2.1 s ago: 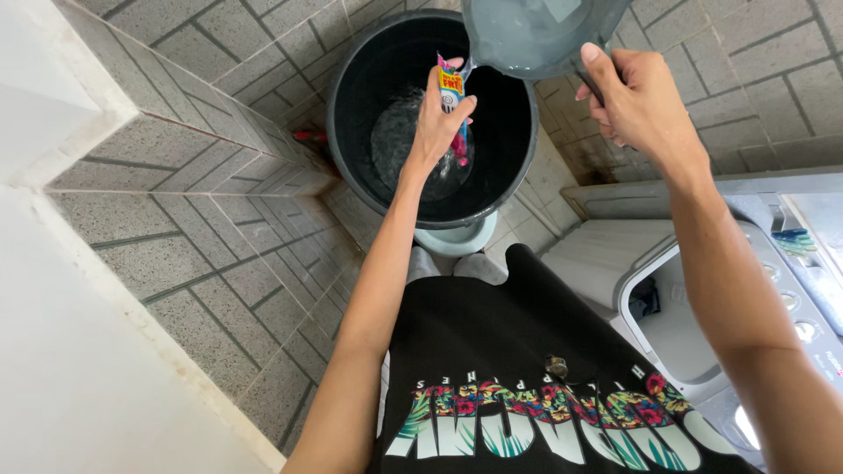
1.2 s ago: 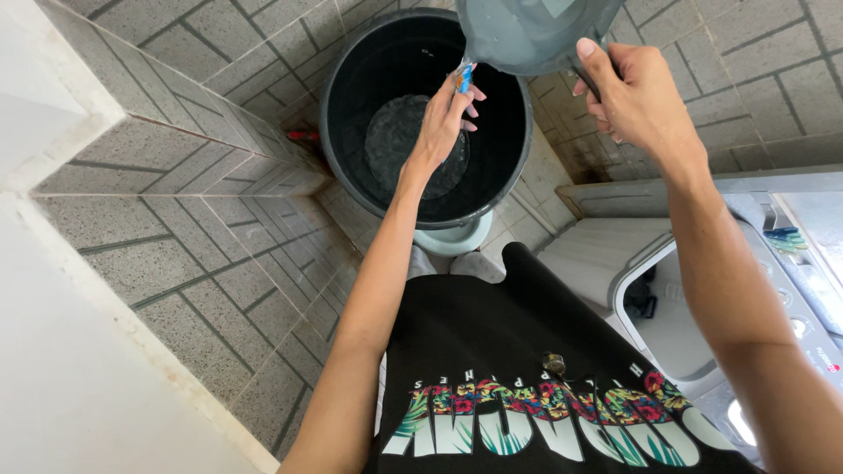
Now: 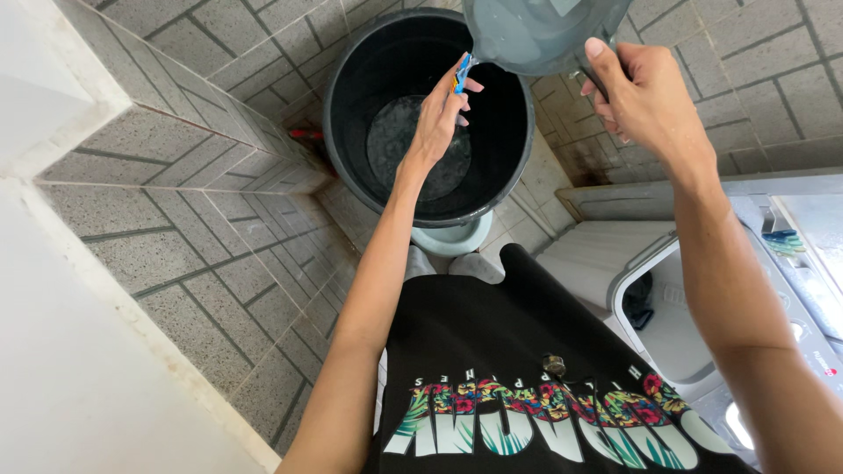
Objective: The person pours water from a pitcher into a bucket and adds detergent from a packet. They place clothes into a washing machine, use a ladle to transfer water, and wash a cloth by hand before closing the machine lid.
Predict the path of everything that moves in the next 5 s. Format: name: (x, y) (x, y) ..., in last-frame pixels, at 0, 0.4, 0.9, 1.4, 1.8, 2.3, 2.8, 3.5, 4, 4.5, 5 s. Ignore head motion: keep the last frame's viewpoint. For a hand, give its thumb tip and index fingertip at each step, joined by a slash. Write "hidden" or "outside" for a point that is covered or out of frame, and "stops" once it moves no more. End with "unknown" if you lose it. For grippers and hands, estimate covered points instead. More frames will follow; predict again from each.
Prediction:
translucent gray water dipper: (540, 26) (541, 27) (544, 26) (542, 25) (540, 25) (542, 18) (543, 14) (543, 11) (536, 11) (532, 10) (528, 9)
right hand: (593, 42)/(593, 94) (596, 44)/(596, 94) (602, 40)/(601, 92) (600, 40)/(602, 92) (596, 40)/(599, 91) (598, 37)/(601, 89) (601, 32)/(604, 87) (602, 28)/(605, 83) (594, 28)/(600, 85) (592, 25)/(601, 80) (588, 22)/(604, 79)

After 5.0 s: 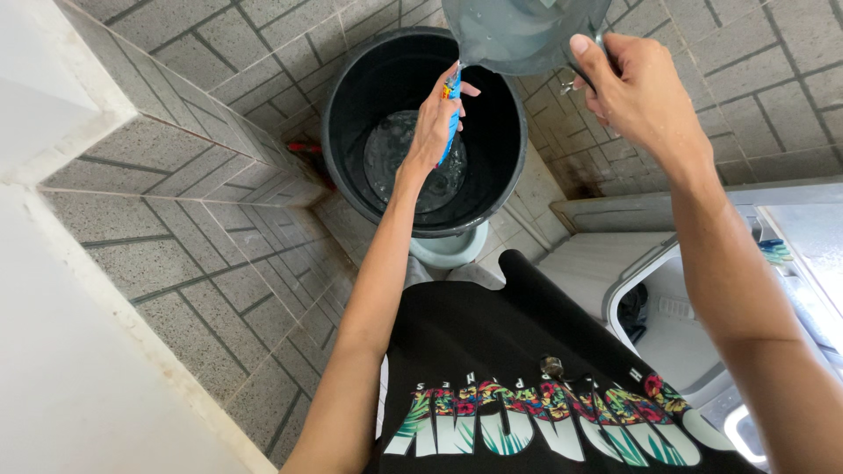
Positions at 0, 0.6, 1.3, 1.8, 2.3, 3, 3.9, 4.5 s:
translucent gray water dipper: (519, 26) (513, 27) (508, 31) (510, 29) (517, 20) (515, 13) (507, 5) (504, 1)
right hand: (575, 38)/(592, 92) (571, 37)/(587, 89) (566, 43)/(586, 92) (568, 42)/(589, 90) (575, 35)/(598, 85) (573, 28)/(600, 78) (566, 21)/(596, 70) (563, 19)/(595, 65)

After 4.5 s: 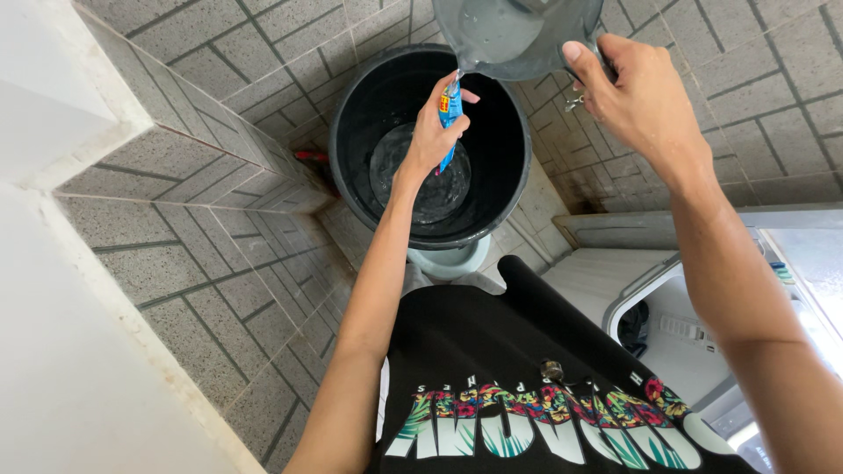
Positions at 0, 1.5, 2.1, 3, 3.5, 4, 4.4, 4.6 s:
translucent gray water dipper: (511, 30) (431, 182) (434, 149) hidden hidden hidden hidden hidden
colorful detergent packet: (450, 111) (439, 90) (518, 112) (782, 247) (799, 310) (772, 394) outside outside
left hand: (462, 121)/(460, 71) (458, 97)/(444, 60) (539, 130)/(520, 93) (773, 274)/(786, 228) (773, 332)/(798, 306) (729, 391)/(755, 391) outside outside
right hand: (568, 48)/(598, 91) (456, 184)/(450, 202) (521, 134)/(549, 134) (802, 263)/(812, 264) (805, 331)/(824, 328) (773, 404)/(781, 409) outside outside

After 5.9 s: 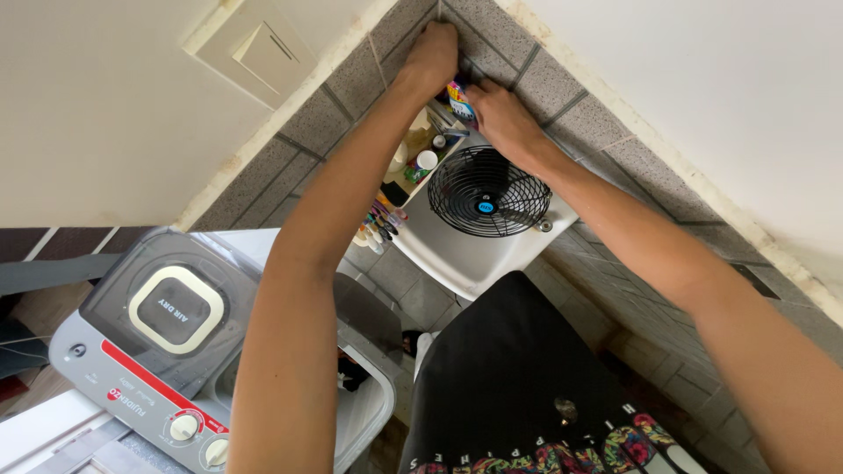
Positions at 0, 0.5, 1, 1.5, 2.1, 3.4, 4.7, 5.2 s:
colorful detergent packet: (461, 103) (471, 108) (460, 77) (448, 91) stops
left hand: (443, 60)/(447, 49) (433, 78)/(438, 78) (441, 81)/(439, 86) (427, 82)/(434, 81) (426, 83)/(434, 79) (413, 89)/(422, 81) (425, 78)/(430, 78) (428, 76)/(432, 76)
right hand: (474, 118)/(473, 105) (489, 111)/(482, 111) (480, 92)/(478, 78) (462, 87)/(456, 84) (453, 84)/(451, 85) (484, 107)/(465, 100) (463, 114)/(462, 117) (452, 110)/(444, 115)

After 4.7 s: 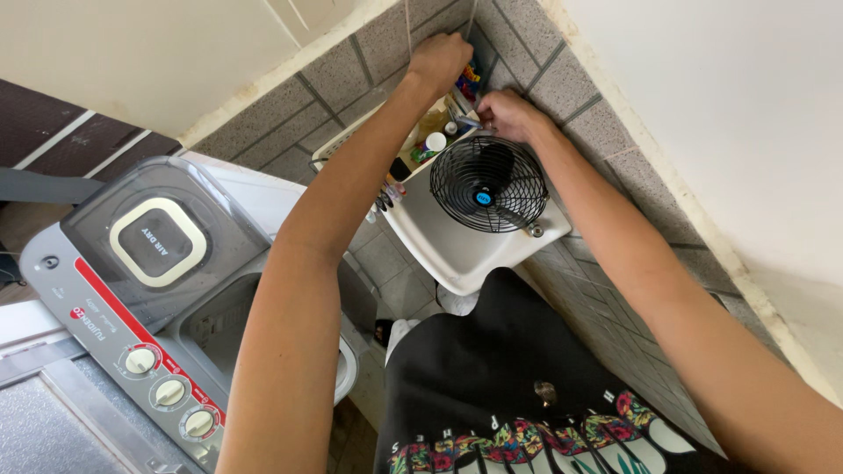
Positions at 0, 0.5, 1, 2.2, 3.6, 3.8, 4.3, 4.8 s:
translucent gray water dipper: hidden hidden hidden hidden (547, 450) (547, 450) (547, 450) (522, 456)
left hand: (449, 63)/(453, 64) (452, 62)/(456, 62) (441, 66)/(438, 61) outside outside outside outside outside
right hand: (478, 107)/(477, 110) (468, 101)/(460, 105) (489, 102)/(486, 107) (171, 354)/(144, 356) outside outside (511, 429)/(507, 431) (494, 418)/(490, 426)

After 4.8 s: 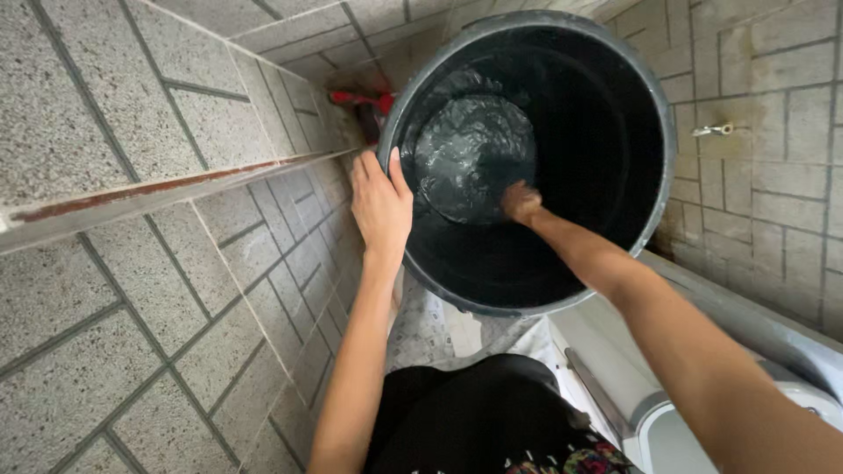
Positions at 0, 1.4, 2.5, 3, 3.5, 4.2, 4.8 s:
translucent gray water dipper: (498, 178) (505, 287) (837, 150) (647, 45) (653, 173) (549, 197) (357, 89)
left hand: (396, 153)/(381, 160) (416, 249)/(398, 239) (638, 22)/(602, 68) (428, 30)/(425, 50) (513, 184)/(525, 204) (460, 208)/(459, 177) (384, 153)/(367, 170)
right hand: (504, 206)/(509, 191) (525, 288)/(528, 302) (760, 196)/(747, 212) (612, 124)/(632, 115) (581, 233)/(639, 210) (646, 224)/(654, 232) (647, 220)/(622, 229)

